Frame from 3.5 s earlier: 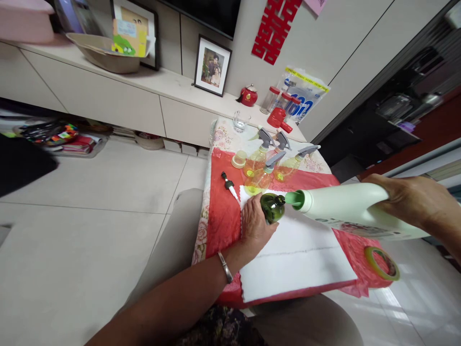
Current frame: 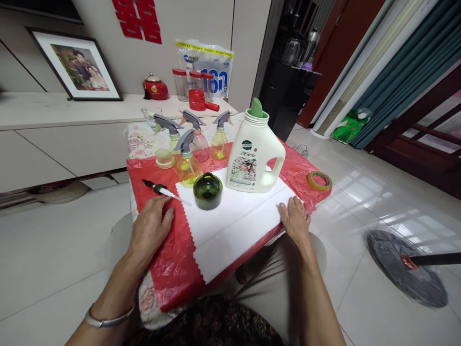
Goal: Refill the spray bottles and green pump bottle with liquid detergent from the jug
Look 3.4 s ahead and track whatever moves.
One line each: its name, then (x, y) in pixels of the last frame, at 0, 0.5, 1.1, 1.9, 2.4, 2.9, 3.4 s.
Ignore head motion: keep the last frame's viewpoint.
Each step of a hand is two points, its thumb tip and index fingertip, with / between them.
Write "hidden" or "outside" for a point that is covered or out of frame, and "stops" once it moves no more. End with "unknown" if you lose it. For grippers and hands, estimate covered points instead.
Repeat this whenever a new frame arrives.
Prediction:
round dark green bottle: (207, 191) (207, 191) (207, 191) (207, 191) (208, 187) (213, 190) (217, 196)
dark green pump head with white tube: (159, 189) (159, 189) (154, 191) (230, 229) (285, 215) (280, 219) (238, 167)
left hand: (172, 208)/(173, 199) (166, 206)/(179, 194) (157, 202)/(170, 199) (200, 227)/(209, 223) (207, 204)/(188, 176) (218, 208)/(200, 179) (221, 216)/(205, 183)
right hand: (281, 205)/(291, 199) (255, 222)/(261, 205) (251, 226)/(258, 209) (240, 230)/(243, 214) (296, 218)/(291, 211) (293, 215)/(287, 208) (245, 159)/(247, 155)

